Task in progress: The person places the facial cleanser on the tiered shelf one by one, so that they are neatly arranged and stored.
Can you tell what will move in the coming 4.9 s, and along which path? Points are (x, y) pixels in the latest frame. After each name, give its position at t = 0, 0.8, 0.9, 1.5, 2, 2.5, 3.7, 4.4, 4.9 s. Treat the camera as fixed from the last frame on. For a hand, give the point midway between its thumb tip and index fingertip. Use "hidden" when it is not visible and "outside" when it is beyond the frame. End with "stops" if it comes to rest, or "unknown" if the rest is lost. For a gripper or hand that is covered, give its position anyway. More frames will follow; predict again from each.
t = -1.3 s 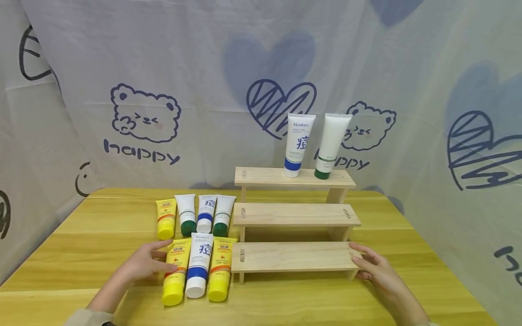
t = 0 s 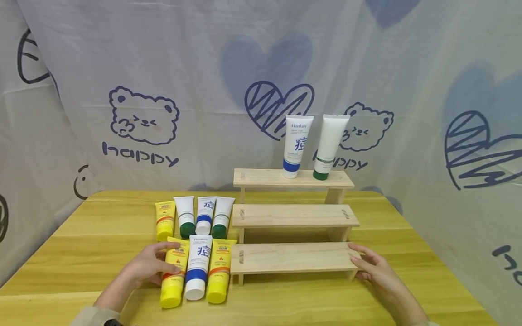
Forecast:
yellow facial cleanser tube: (175, 271) (179, 252) (181, 248) (197, 228) (211, 207) (226, 188) (257, 146) (265, 146) (265, 146)
left hand: (183, 253) (185, 234) (189, 231) (201, 213) (213, 196) (226, 178) (256, 146) (264, 147) (263, 148)

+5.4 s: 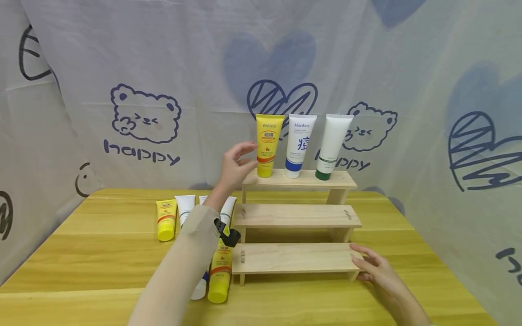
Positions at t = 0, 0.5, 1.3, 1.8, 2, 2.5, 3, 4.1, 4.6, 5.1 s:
white and blue cleanser tube: (203, 278) (203, 278) (203, 278) (203, 278) (203, 278) (203, 278) (198, 268) (200, 266) (200, 265) (193, 263)
left hand: (255, 155) (247, 167) (218, 196) (201, 214) (197, 221) (201, 240) (203, 243) (209, 248) (208, 249) (202, 246)

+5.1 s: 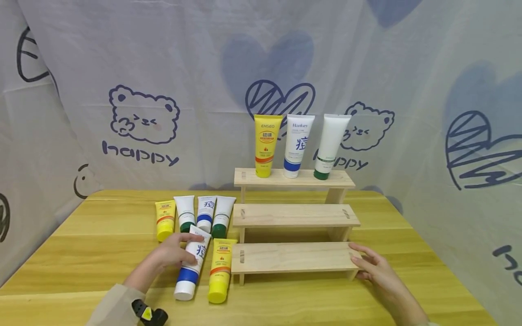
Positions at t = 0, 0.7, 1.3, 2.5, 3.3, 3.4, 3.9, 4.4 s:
white and blue cleanser tube: (193, 263) (193, 257) (201, 245) (257, 229) (289, 215) (293, 212) (308, 203) (321, 191)
left hand: (202, 246) (202, 238) (206, 224) (257, 209) (288, 200) (291, 198) (307, 191) (320, 183)

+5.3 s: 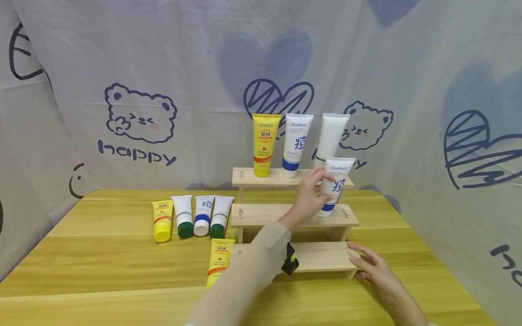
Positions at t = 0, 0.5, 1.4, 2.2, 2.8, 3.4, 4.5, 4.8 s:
left hand: (327, 188) (331, 188) (311, 186) (273, 209) (247, 215) (217, 226) (223, 243) (222, 243)

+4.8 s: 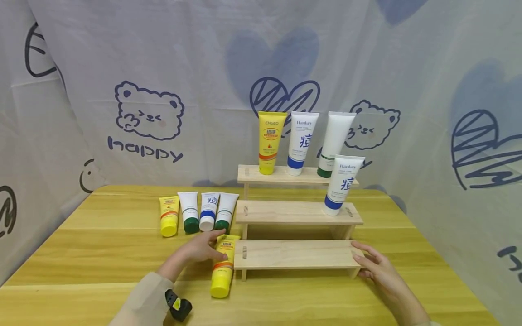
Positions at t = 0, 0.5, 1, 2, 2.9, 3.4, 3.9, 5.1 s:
yellow facial cleanser tube: (223, 265) (223, 266) (220, 267) (213, 264) (208, 247) (214, 235) (234, 220) (286, 192)
left hand: (227, 239) (227, 241) (229, 245) (222, 243) (214, 226) (219, 213) (236, 200) (285, 178)

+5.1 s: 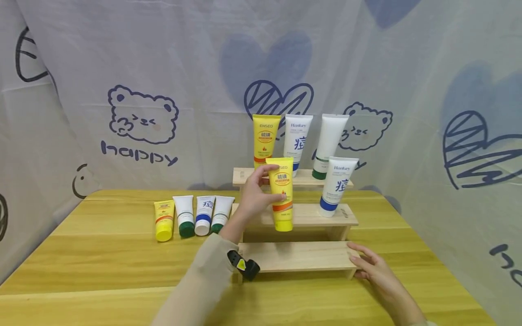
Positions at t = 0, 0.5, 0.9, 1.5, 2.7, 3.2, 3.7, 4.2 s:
yellow facial cleanser tube: (281, 194) (294, 188) (301, 186) stops
left hand: (280, 180) (292, 178) (299, 179) (294, 181) (256, 212) (232, 210) (203, 208) (180, 206)

